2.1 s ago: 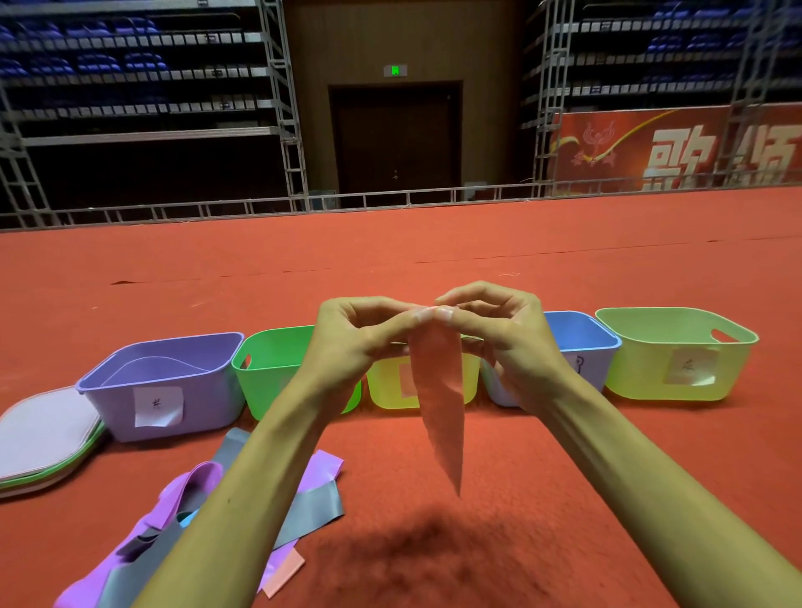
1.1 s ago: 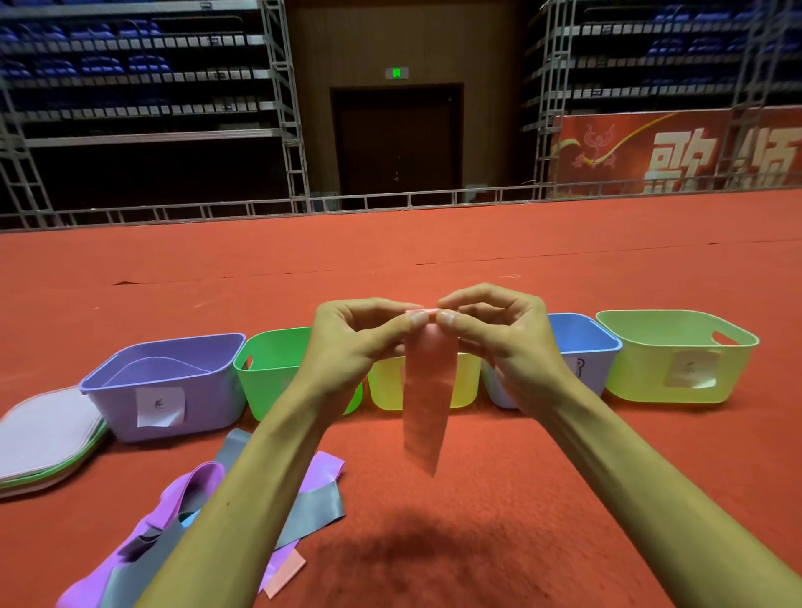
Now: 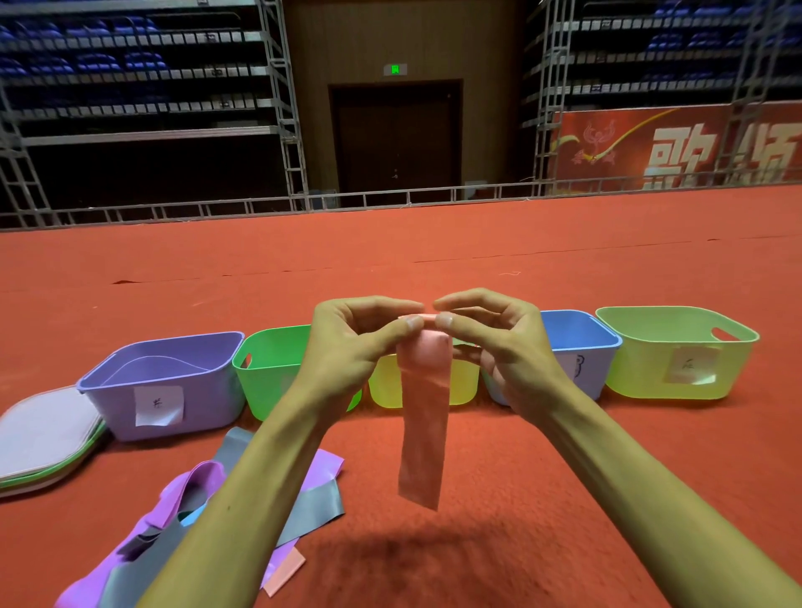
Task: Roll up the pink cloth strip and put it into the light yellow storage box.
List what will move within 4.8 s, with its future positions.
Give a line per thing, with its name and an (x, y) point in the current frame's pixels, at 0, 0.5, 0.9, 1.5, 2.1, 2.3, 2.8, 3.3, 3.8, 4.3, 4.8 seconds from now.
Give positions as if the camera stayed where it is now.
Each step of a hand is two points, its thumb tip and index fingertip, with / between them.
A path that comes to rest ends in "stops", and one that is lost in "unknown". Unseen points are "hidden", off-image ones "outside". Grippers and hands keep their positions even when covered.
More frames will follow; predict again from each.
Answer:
pink cloth strip: (425, 407) (424, 388) (433, 395) (437, 407) (435, 397) (430, 402) (420, 395) (421, 377) (434, 388) (437, 382) (437, 378)
left hand: (418, 324)/(420, 313) (426, 318)/(428, 328) (416, 331)/(424, 319) (434, 331)/(430, 336) (422, 340)/(425, 323) (428, 333)/(430, 334) (418, 339)/(425, 326) (421, 332)/(426, 327) (434, 340)/(433, 327) (432, 333)/(434, 329) (434, 346)/(430, 321)
right hand: (436, 324)/(438, 312) (442, 324)/(440, 314) (436, 326)/(438, 312) (439, 337)/(438, 320) (440, 329)/(437, 327) (441, 333)/(439, 324) (438, 324)/(438, 329) (441, 339)/(441, 320) (443, 330)/(443, 325) (444, 340)/(447, 320) (449, 322)/(444, 328)

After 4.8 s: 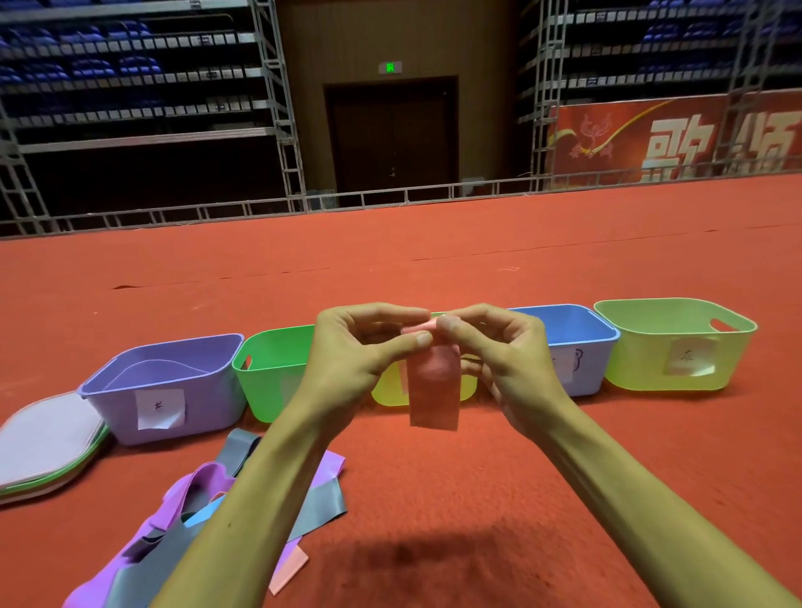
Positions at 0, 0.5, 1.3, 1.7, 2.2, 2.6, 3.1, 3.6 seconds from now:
pink cloth strip: (434, 375) (436, 368) (436, 362) (451, 367) (448, 364) (452, 356) (439, 341) (413, 388)
left hand: (430, 343)/(426, 318) (431, 330)/(430, 318) (430, 327)/(430, 325) (439, 355)/(433, 327) (440, 344)/(435, 330) (443, 357)/(435, 330) (436, 361)/(431, 332) (419, 408)/(400, 378)
right hand: (444, 318)/(439, 324) (451, 335)/(443, 311) (445, 339)/(443, 317) (455, 328)/(447, 333) (455, 343)/(449, 327) (463, 335)/(451, 335) (457, 333)/(450, 337) (421, 412)/(423, 374)

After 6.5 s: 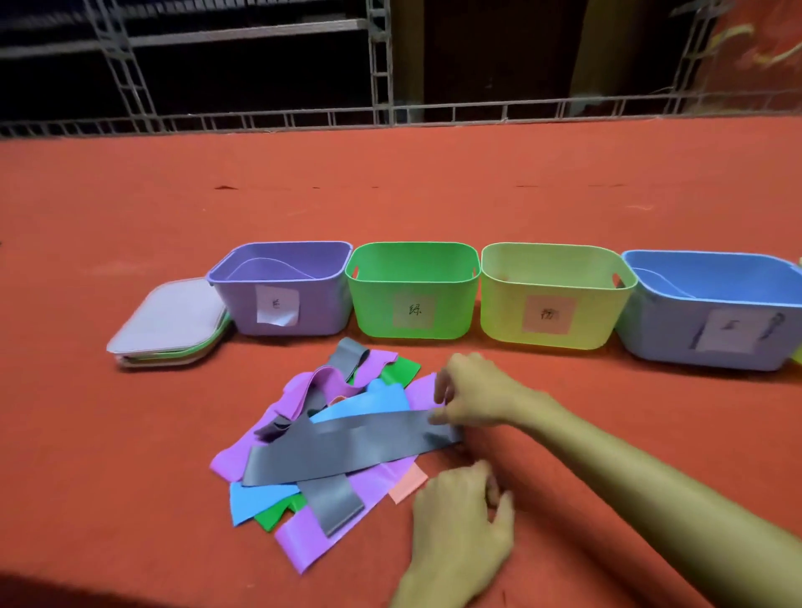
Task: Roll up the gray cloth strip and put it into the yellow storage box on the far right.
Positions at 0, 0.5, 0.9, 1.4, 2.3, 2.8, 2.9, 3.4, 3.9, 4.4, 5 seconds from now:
gray cloth strip: hidden (352, 458) (571, 456) hidden hidden outside outside outside outside hidden hidden

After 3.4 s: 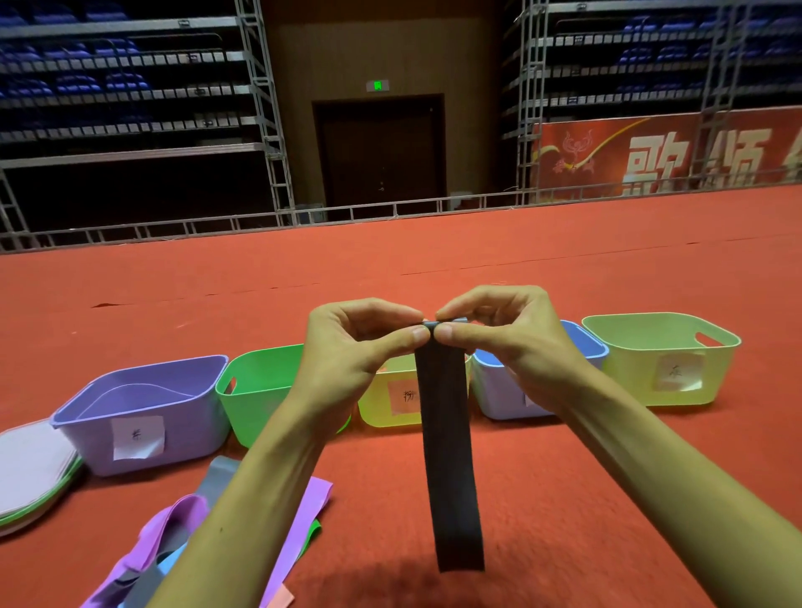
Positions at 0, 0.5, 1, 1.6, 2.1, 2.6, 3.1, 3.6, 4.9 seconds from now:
gray cloth strip: (449, 445) (440, 424) (423, 438) (453, 445) (435, 430) (454, 418) (443, 440) (459, 422) (439, 420)
left hand: (427, 335)/(419, 322) (427, 333)/(426, 310) (432, 335)/(436, 322) (438, 338)/(442, 310) (432, 332)/(438, 316) (433, 341)/(434, 311) (432, 334)/(436, 320) (449, 358)/(431, 315) (421, 344)/(434, 341)
right hand: (435, 340)/(441, 323) (437, 339)/(436, 319) (440, 353)/(441, 320) (449, 324)/(440, 308) (444, 334)/(441, 309) (456, 325)/(449, 316) (443, 338)/(447, 315) (451, 317)/(448, 319) (449, 334)/(438, 324)

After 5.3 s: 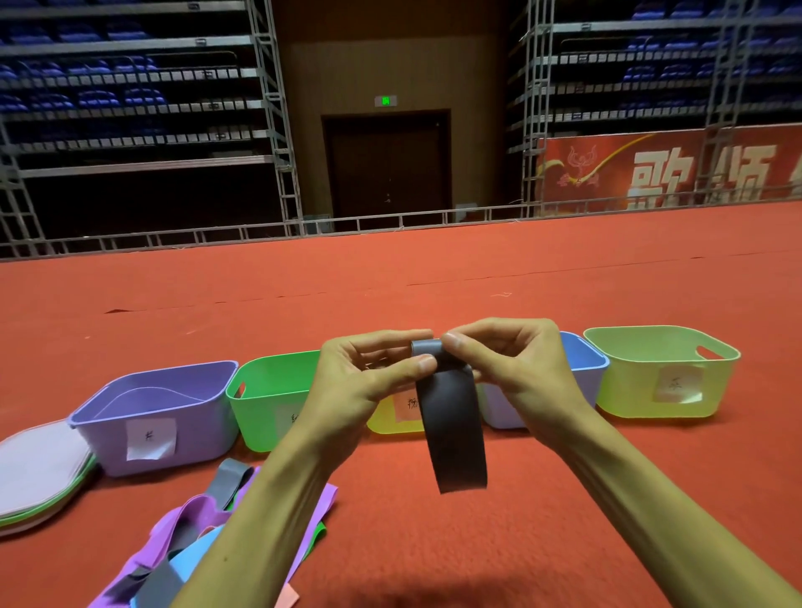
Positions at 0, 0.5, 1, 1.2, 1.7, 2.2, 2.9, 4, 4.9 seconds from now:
gray cloth strip: (451, 416) (435, 421) (451, 422) (441, 412) (450, 410) (436, 406) (426, 413) (434, 404) (446, 401)
left hand: (439, 369)/(433, 337) (440, 358)/(434, 338) (444, 362)/(439, 347) (433, 361)/(429, 355) (430, 383)/(425, 345) (445, 390)/(441, 372) (432, 346)/(433, 369) (437, 379)/(435, 376) (446, 421)/(454, 394)
right hand: (451, 339)/(444, 343) (446, 348)/(444, 330) (443, 344)/(441, 344) (445, 354)/(439, 340) (450, 344)/(437, 350) (447, 354)/(438, 338) (438, 378)/(436, 350) (444, 397)/(440, 355) (464, 404)/(451, 375)

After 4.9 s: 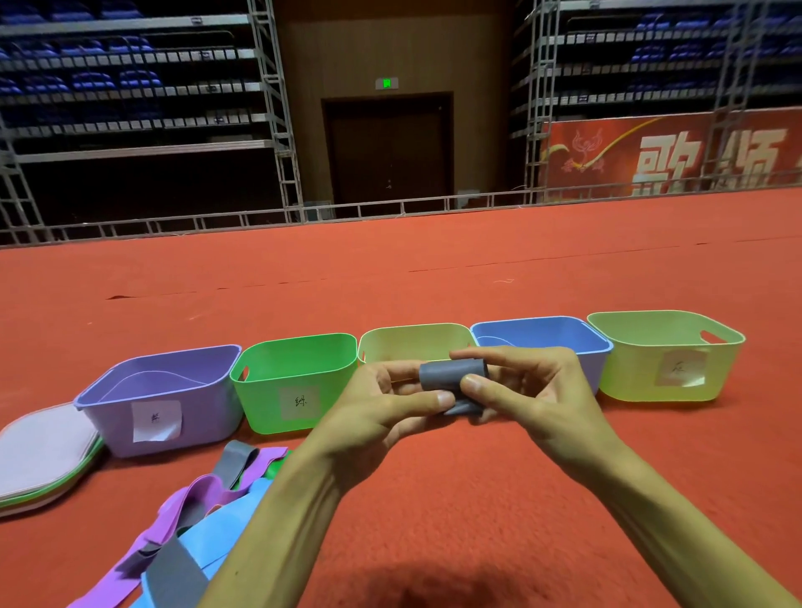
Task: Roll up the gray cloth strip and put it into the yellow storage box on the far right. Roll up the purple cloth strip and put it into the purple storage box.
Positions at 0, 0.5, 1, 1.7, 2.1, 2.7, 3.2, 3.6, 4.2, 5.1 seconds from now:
gray cloth strip: (451, 380) (468, 389) (545, 386) (610, 382) (654, 314) (632, 352) hidden hidden hidden hidden
purple cloth strip: (326, 491) (326, 491) (326, 491) (326, 491) (326, 491) (326, 491) (326, 491) (326, 491) (67, 602) (335, 410)
left hand: (451, 400)/(459, 374) (474, 396)/(476, 377) (538, 385)/(533, 377) (613, 393)/(602, 379) (639, 454)/(609, 444) (703, 468)/(670, 477) (604, 423)/(592, 447) (394, 554)/(381, 544) (240, 498)/(234, 473) (347, 302)/(360, 307)
right hand: (470, 382)/(456, 355) (478, 375)/(470, 383) (544, 398)/(541, 382) (616, 389)/(620, 372) (648, 318)/(666, 319) (610, 350)/(642, 351) (647, 272)/(645, 303) (379, 476)/(392, 487) (276, 455)/(279, 453) (353, 313)/(361, 313)

